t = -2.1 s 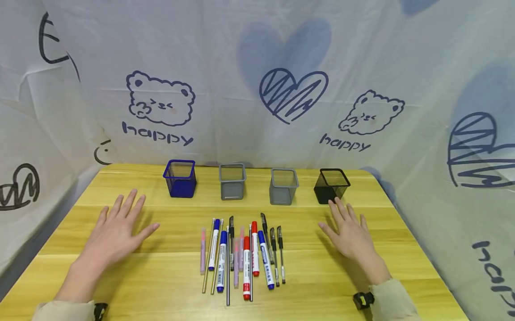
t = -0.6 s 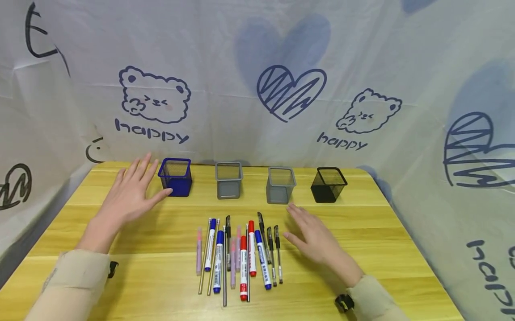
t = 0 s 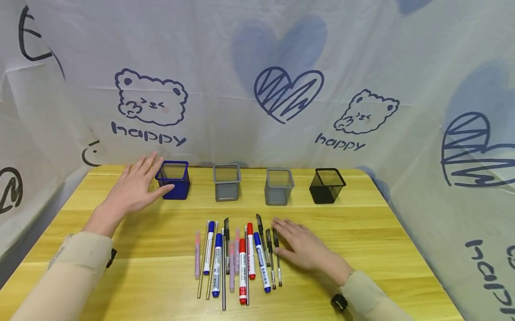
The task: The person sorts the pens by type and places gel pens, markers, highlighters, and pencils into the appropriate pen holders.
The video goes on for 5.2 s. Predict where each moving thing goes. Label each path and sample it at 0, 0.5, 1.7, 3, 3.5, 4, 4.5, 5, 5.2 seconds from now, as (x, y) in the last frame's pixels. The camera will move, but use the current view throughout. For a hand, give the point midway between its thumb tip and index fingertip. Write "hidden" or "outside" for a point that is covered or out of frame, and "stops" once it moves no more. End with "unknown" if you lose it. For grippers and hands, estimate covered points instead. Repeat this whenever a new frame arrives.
black gel pen: (278, 256) (278, 256) (280, 247) (238, 182) (219, 163) (200, 158) (185, 170) (179, 181) (177, 183)
right hand: (271, 231) (271, 232) (274, 223) (248, 167) (232, 148) (211, 145) (198, 156) (189, 168) (188, 171)

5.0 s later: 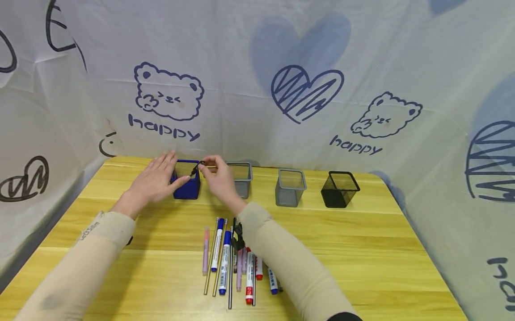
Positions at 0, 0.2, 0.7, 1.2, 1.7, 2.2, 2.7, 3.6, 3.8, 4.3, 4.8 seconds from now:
right hand: (202, 163) (200, 167) (199, 168) (205, 165) (222, 166) (244, 178) (262, 194) (273, 224) (273, 228) (271, 232) (274, 232)

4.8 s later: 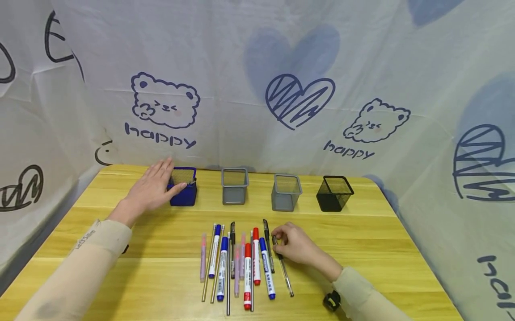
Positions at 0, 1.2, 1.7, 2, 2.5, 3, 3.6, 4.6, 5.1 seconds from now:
black gel pen: (283, 265) (282, 243) (271, 215) (263, 202) (246, 182) (229, 170) (211, 165) (194, 178) (188, 182)
right hand: (271, 237) (276, 214) (277, 196) (273, 186) (260, 172) (244, 160) (226, 154) (205, 167) (197, 174)

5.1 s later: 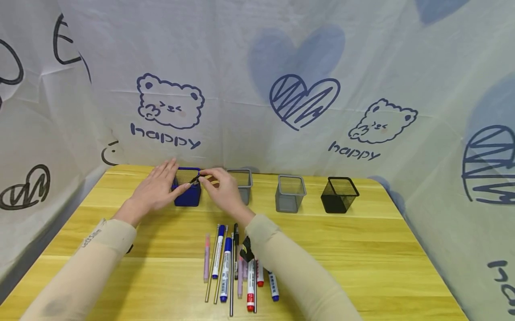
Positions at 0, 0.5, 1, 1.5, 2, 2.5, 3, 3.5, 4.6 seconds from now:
right hand: (201, 174) (196, 180) (202, 177) (216, 174) (235, 179) (253, 191) (262, 203) (264, 212) (263, 221)

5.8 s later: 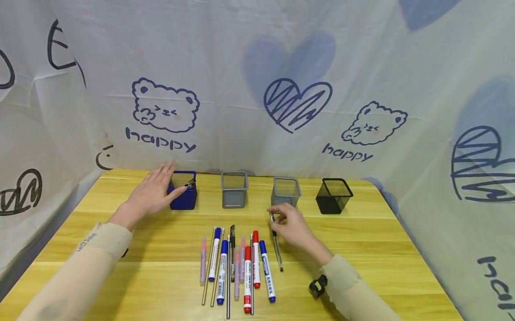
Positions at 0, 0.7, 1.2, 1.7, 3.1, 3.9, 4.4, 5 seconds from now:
black gel pen: (276, 242) (267, 219) (256, 200) (243, 182) (205, 169) (190, 182) (188, 184) (187, 185)
right hand: (268, 214) (268, 195) (266, 184) (258, 172) (219, 159) (203, 169) (199, 173) (193, 178)

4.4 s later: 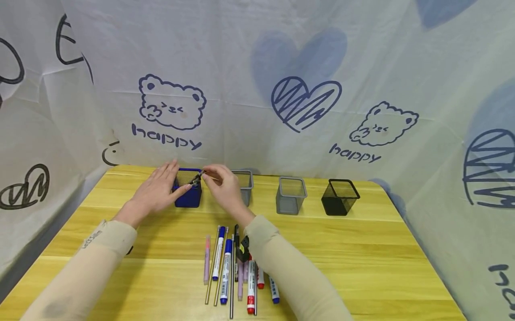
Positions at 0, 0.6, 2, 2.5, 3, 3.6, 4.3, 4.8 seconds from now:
right hand: (204, 171) (199, 176) (224, 184) (233, 202) (233, 216) (234, 227) (230, 224) (231, 218)

